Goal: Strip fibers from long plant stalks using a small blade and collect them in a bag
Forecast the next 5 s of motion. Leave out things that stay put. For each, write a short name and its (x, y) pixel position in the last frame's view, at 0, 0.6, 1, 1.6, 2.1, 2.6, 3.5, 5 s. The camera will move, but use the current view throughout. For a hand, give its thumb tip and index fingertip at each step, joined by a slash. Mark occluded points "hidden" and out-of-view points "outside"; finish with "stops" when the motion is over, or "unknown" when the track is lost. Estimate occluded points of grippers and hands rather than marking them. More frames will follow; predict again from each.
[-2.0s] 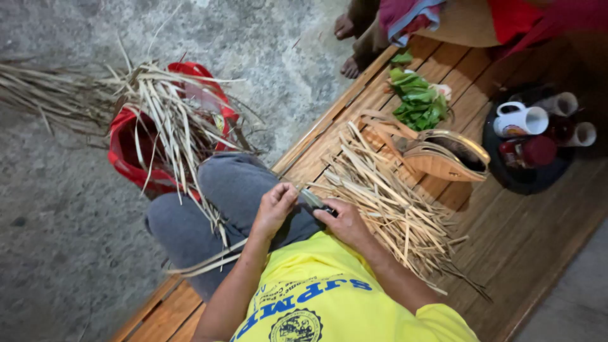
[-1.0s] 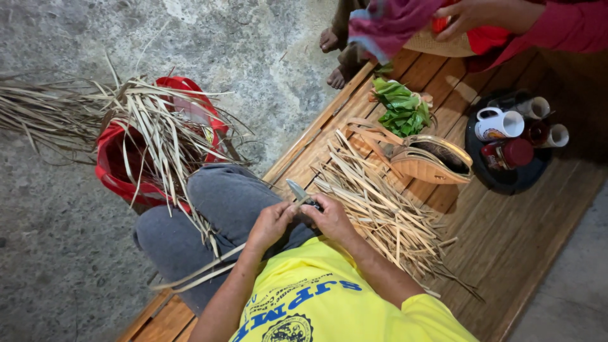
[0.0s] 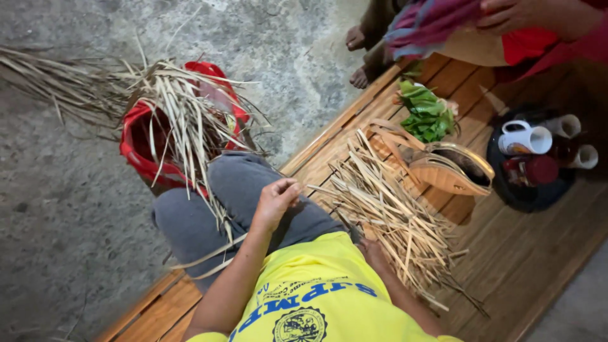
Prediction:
long dried leaf strip: (228, 247) (231, 247) (227, 250) (262, 197) (218, 193) (245, 150) (251, 96) (271, 208)
left hand: (298, 186)/(300, 182) (301, 193)/(299, 187) (295, 194)/(289, 189) (257, 196)/(260, 191) (165, 250)/(161, 253) unknown
right hand: (357, 246)/(356, 247) (312, 206)/(311, 198) (299, 187)/(298, 190) (273, 200)/(267, 198) (287, 143)/(285, 153) (350, 82)/(342, 80) (246, 166)/(243, 161) (369, 183)/(362, 176)

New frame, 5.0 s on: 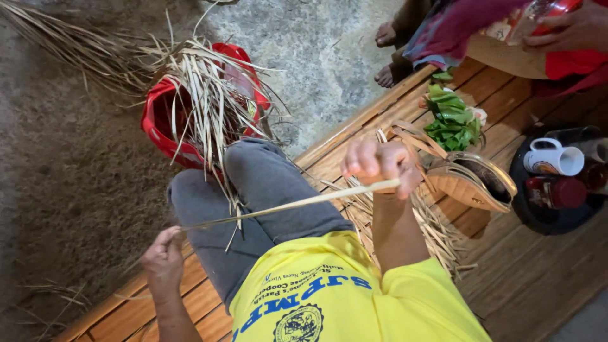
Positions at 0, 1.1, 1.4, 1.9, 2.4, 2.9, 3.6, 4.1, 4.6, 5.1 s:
long dried leaf strip: (290, 205) (261, 191) (263, 203) (285, 179) (210, 212) (214, 244) (164, 208) (133, 222) (209, 63) (217, 178)
left hand: (178, 236)/(177, 228) (233, 202)/(230, 191) (273, 192)/(272, 193) (200, 164)/(204, 166) (171, 178)/(198, 161) (183, 194)/(169, 173) (116, 281)/(124, 282) outside (213, 193)/(221, 186) (170, 247)/(174, 237)
right hand: (398, 193)/(392, 185) (284, 179)/(296, 140) (279, 198)/(278, 165) (369, 195)/(363, 194) (400, 209)/(404, 208) (209, 210)/(195, 198) (225, 144)/(217, 145) (298, 75)/(295, 71) (228, 151)/(228, 149) (263, 104)/(258, 105)

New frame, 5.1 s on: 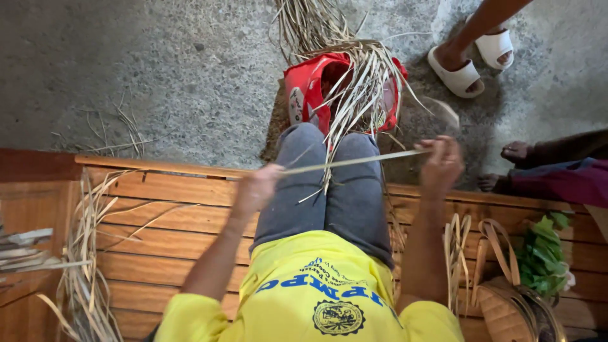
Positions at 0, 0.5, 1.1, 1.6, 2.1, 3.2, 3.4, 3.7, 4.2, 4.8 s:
long dried leaf strip: (351, 161) (332, 171) (338, 202) (315, 202) (301, 156) (350, 164) (370, 176) (399, 211) (414, 219) (442, 195)
red tote bag: (342, 93) (342, 93) (342, 93) (342, 93) (342, 93) (335, 87) (346, 89) (343, 88) (346, 84) (339, 80)
loose bunch of dried fibers: (367, 81) (367, 81) (367, 81) (367, 81) (367, 81) (319, 64) (327, 60) (362, 23) (400, 53) (400, 53)
left hand: (274, 176)/(281, 172) (235, 167)/(241, 165) (283, 186)/(285, 174) (312, 189)/(315, 191) (201, 139)/(206, 144) (374, 221)/(374, 225) (374, 206)/(375, 203) (290, 69)/(284, 46) (326, 111)/(329, 104) (273, 154)/(271, 157)
right hand: (437, 142)/(432, 139) (441, 193)/(433, 188) (385, 174)/(391, 178) (318, 194)/(322, 180) (404, 189)/(408, 179) (373, 230)/(386, 199) (381, 227)/(379, 227) (480, 247)/(476, 247) (464, 261)/(459, 266) (444, 251)/(440, 249)

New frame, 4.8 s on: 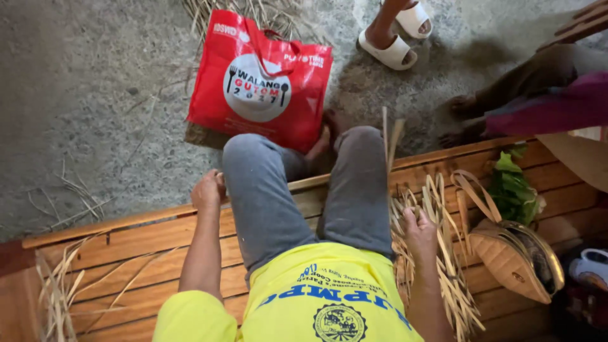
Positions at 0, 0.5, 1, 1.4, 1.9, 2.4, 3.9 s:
long dried leaf strip: (389, 161) (386, 170) (379, 170) (381, 169) (384, 172) (382, 177) (376, 153)
red tote bag: (261, 84) (253, 91) (273, 119) (275, 119) (270, 126) (275, 133) (262, 123)
left hand: (221, 175)/(221, 178) (216, 176)/(217, 174) (206, 177)/(213, 182) (207, 176)/(212, 177) (216, 119)/(218, 127) (239, 65)/(229, 61) (186, 145)/(185, 142)
right hand: (407, 212)/(404, 212) (386, 214)/(383, 213) (380, 211)/(375, 210) (376, 204)/(375, 209) (363, 188)/(363, 186) (338, 190)/(339, 189) (342, 176)/(344, 174)

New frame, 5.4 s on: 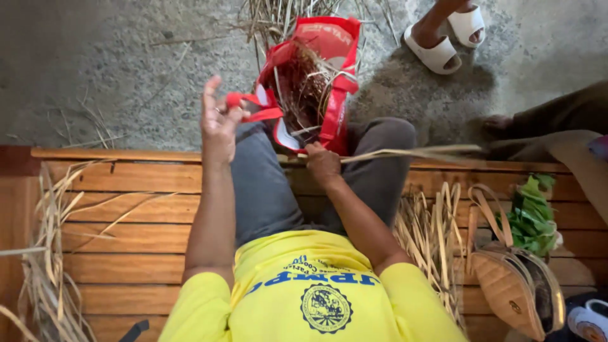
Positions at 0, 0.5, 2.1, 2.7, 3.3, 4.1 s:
long dried leaf strip: (389, 153) (356, 156) (181, 30) (268, 156) (314, 167) (307, 147)
red tote bag: (309, 87) (290, 93) (296, 90) stops
left hand: (241, 107)/(212, 76) (181, 115)/(187, 107) (223, 68)/(227, 71) (191, 131)/(171, 132) (261, 188)/(265, 200) (67, 167)/(73, 158)
right hand: (312, 157)/(310, 155) (305, 179)/(307, 174) (441, 251)/(449, 239) (321, 176)/(316, 171) (376, 150)/(370, 143) (488, 109)/(485, 107)

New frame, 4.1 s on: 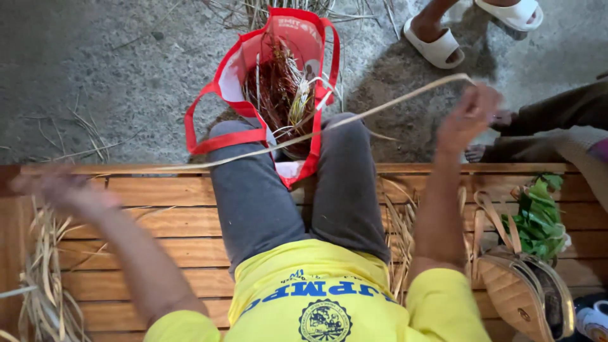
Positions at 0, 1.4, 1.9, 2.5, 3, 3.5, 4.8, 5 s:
long dried leaf strip: (290, 143) (380, 128) (342, 124) (269, 190) (292, 182) (279, 189) (263, 192) (266, 193)
left hand: (49, 180)/(54, 170) (204, 136)/(211, 138) (107, 131)/(118, 133) (24, 182)/(45, 175) (390, 213)/(391, 197) (371, 188)/(372, 188) (367, 182)/(369, 182) (371, 189)/(371, 187)

